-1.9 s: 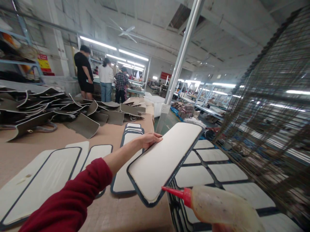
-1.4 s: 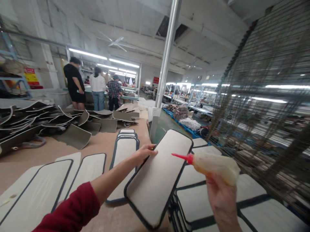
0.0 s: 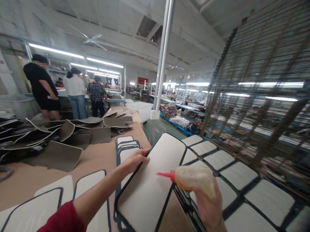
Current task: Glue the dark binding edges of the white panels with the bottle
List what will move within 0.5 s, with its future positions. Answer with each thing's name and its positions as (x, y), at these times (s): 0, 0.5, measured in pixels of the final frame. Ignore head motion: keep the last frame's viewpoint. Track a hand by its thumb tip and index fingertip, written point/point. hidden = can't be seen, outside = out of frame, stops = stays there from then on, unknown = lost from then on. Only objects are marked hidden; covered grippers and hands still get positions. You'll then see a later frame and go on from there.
glue squeeze bottle with red nozzle: (193, 179) (193, 187)

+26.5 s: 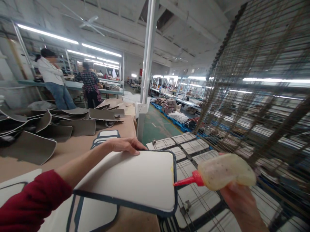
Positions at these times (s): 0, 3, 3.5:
glue squeeze bottle with red nozzle: (222, 173) (204, 195) hidden
white panel with dark binding: (131, 179) (135, 185) (141, 177)
left hand: (141, 157)/(148, 158) (141, 153)/(144, 152) (143, 149)/(144, 148)
right hand: (231, 176)/(219, 158) (203, 199)/(206, 182) unknown

